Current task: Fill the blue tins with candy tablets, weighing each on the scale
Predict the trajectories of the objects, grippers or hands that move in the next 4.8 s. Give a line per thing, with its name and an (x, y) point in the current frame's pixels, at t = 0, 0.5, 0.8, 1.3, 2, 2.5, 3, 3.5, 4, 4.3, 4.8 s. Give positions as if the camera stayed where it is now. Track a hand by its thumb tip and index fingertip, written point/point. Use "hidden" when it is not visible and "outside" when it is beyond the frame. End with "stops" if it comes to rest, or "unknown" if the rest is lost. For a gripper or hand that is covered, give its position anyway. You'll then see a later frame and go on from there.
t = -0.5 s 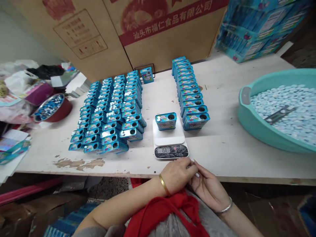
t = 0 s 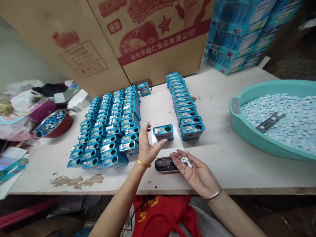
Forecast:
blue candy tin: (163, 132) (167, 137) (164, 139) (164, 142) (166, 137) stops
handful of white candy tablets: (187, 161) (181, 148) (180, 149) (181, 149) (192, 166) (201, 187) (192, 174) (190, 167) (199, 167) (200, 169) (194, 168)
left hand: (166, 142)/(154, 126) (166, 145)/(174, 139) (162, 148)/(172, 144) (161, 148)/(166, 141) (172, 156)/(167, 142) (197, 185)/(196, 183) (186, 166)/(187, 166) (167, 135)/(168, 133) (154, 135)/(155, 134) (151, 137)/(151, 135) (175, 152)/(174, 149)
right hand: (185, 154)/(180, 151) (184, 139)/(181, 137) (180, 141)/(179, 137) (181, 142)/(180, 138) (194, 159)/(187, 154) (195, 177)/(192, 169) (191, 166)/(187, 161) (191, 161)/(185, 156) (199, 161)/(193, 156) (200, 162)/(195, 156) (195, 160)/(188, 157)

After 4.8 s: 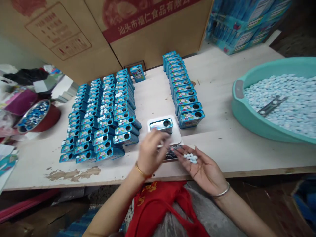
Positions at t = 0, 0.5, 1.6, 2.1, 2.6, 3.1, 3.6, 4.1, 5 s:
blue candy tin: (161, 126) (184, 128) (194, 125) stops
blue candy tin: (138, 73) (138, 73) (138, 74) (162, 125) (161, 128) (161, 128) (163, 127) (165, 143) (161, 130)
handful of white candy tablets: (191, 157) (208, 155) (196, 140) (198, 159) (197, 182) (193, 184) (183, 149) (183, 151) (191, 162)
left hand: (172, 143)/(171, 140) (185, 133)/(187, 119) (140, 77)/(137, 72) (166, 130)/(163, 116) (189, 181)/(191, 176) (190, 186)/(190, 184) (165, 133)/(162, 123) (163, 149)/(173, 144) (163, 146)/(153, 132)
right hand: (193, 149)/(185, 146) (204, 146)/(201, 144) (193, 136)/(194, 134) (194, 151)/(190, 148) (189, 168)/(183, 166) (185, 172)/(184, 170) (185, 139)/(181, 137) (180, 139)/(179, 136) (190, 154)/(184, 149)

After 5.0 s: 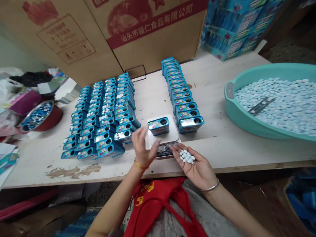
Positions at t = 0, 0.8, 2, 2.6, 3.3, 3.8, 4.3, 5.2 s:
blue candy tin: (159, 126) (159, 126) (160, 133) (162, 134) (181, 138) (195, 128) (194, 133) (194, 133)
blue candy tin: (124, 136) (124, 136) (124, 136) (124, 136) (124, 136) (124, 136) (123, 135) (154, 126)
handful of white candy tablets: (187, 157) (192, 170) (185, 148) (185, 148) (203, 155) outside hidden hidden
left hand: (161, 141)/(152, 128) (188, 172)/(189, 171) (161, 142)/(165, 134) (163, 142)/(168, 136) (182, 143)/(181, 132) (196, 137)/(190, 124) (128, 139)/(128, 134) (158, 128)/(157, 127)
right hand: (187, 149)/(181, 144) (185, 160)/(179, 155) (183, 139)/(180, 133) (186, 139)/(183, 134) (202, 147)/(200, 140) outside unknown

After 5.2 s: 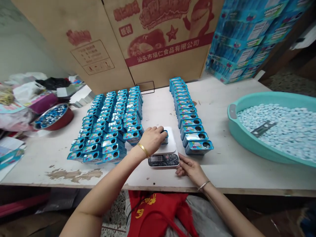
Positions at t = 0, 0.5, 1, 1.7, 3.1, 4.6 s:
blue candy tin: (162, 136) (158, 140) (158, 140) (162, 143) (159, 145) (162, 141)
handful of white candy tablets: hidden hidden hidden (169, 154) (173, 152) (194, 192)
left hand: (165, 139)/(164, 137) (142, 152)/(145, 149) (151, 171)/(155, 166) (159, 151)/(166, 143) (154, 154)/(163, 147) (192, 192)/(192, 190)
right hand: (177, 161)/(175, 153) (178, 159)/(177, 153) (181, 166)/(180, 158) (178, 144)/(173, 141) (174, 146)/(172, 142) (191, 184)/(187, 176)

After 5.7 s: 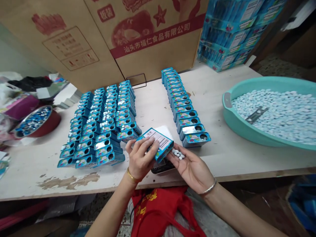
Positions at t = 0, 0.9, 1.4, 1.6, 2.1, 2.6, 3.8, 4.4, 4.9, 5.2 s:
blue candy tin: (157, 144) (148, 82) (155, 80) stops
blue candy tin: (128, 136) (128, 136) (128, 136) (128, 136) (130, 132) (161, 139) (165, 142) (155, 145) (151, 145) (158, 144)
handful of white candy tablets: (178, 153) hidden hidden hidden (195, 163) (189, 179) (175, 156) (172, 153) (169, 153) (173, 151)
left hand: (154, 153)/(160, 144) (150, 84)/(146, 77) (150, 81)/(149, 71) (149, 91)/(149, 85) (133, 139)/(131, 140) (165, 144)/(163, 136) (160, 146)/(165, 138) (153, 151)/(161, 149) (151, 150)/(157, 147) (154, 148)/(156, 140)

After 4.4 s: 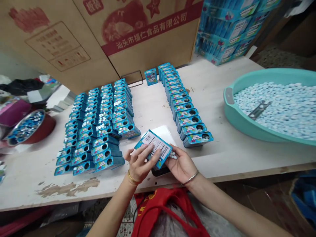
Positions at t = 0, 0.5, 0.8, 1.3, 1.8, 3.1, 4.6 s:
blue candy tin: (154, 147) (150, 148) (157, 147) (156, 138) stops
handful of white candy tablets: (173, 155) (170, 155) (174, 153) (190, 166) (199, 184) (204, 185) (188, 170)
left hand: (153, 154)/(161, 152) (150, 154)/(156, 150) (154, 151)/(155, 142) (156, 150)/(142, 134) (195, 186)/(194, 183) (201, 188)/(198, 185) (174, 152)/(173, 147)
right hand: (168, 145)/(166, 142) (166, 144)/(163, 141) (173, 144)/(170, 141) (189, 158)/(184, 154) (190, 173)/(184, 167) (196, 177)/(191, 169) (186, 162)/(179, 158)

